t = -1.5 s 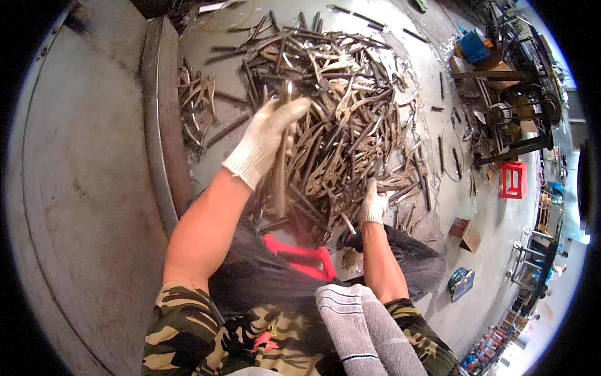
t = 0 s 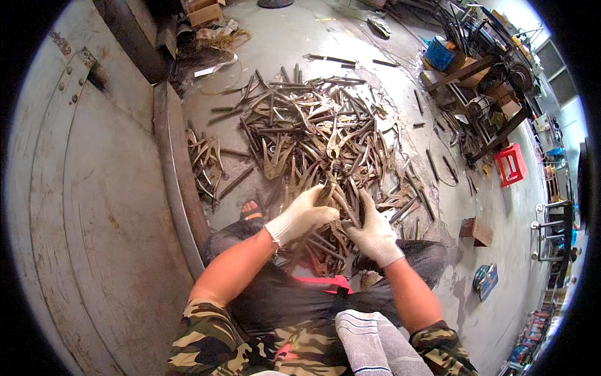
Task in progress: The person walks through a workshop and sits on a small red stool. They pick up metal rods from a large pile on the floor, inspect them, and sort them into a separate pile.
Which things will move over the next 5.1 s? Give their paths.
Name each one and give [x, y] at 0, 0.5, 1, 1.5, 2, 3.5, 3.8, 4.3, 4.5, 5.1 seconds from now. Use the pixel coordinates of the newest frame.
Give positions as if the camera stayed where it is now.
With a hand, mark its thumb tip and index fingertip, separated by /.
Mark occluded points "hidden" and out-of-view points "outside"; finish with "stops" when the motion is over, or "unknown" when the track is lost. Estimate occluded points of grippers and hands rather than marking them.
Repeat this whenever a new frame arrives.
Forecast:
metal locking pliers: [335, 202] [322, 224] [322, 207] [309, 202] [299, 197] [316, 269] [318, 269] stops
left hand: [336, 213]/[337, 196] [336, 207]/[327, 194] [326, 182]/[319, 180] [318, 181]/[303, 180] [305, 177]/[294, 179] [310, 252]/[308, 251] [311, 251]/[312, 249] [311, 252]/[312, 255] [313, 253]/[313, 259] [313, 249]/[310, 250]
right hand: [345, 225]/[367, 190] [332, 217]/[362, 189] [336, 233]/[363, 220] [340, 183]/[353, 171] [319, 184]/[335, 182] [316, 256]/[316, 249] [315, 257]/[315, 252] [316, 259]/[320, 257] [317, 260]/[322, 258] [315, 254]/[321, 249]

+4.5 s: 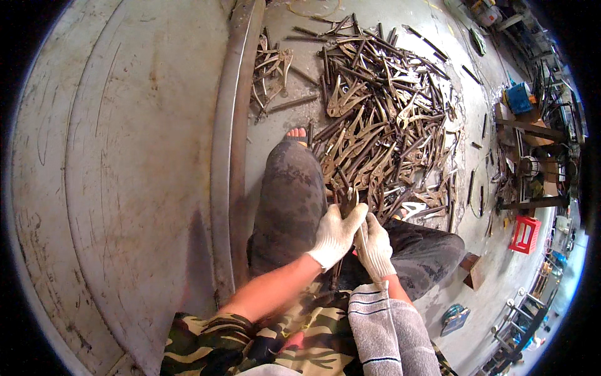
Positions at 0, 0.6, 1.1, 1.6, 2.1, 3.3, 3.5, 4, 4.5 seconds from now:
metal locking pliers: [355, 230] [355, 227] [354, 227] [354, 226] [353, 227] [353, 220] [342, 218] [355, 220] [355, 221]
short dark metal rod: hidden hidden hidden hidden hidden [387, 202] [407, 199] hidden hidden
left hand: [362, 207]/[351, 213] [361, 204]/[353, 203] [362, 203]/[351, 203] [363, 204]/[350, 202] [363, 205]/[349, 203] [359, 203]/[356, 198] [350, 201]/[353, 196] [377, 210]/[363, 199] [377, 212]/[361, 203]
right hand: [359, 217]/[360, 217] [357, 210]/[361, 207] [356, 210]/[356, 207] [356, 214]/[358, 210] [356, 212]/[358, 208] [383, 208]/[383, 205] [402, 211]/[398, 208] [376, 214]/[375, 206] [371, 213]/[371, 204]

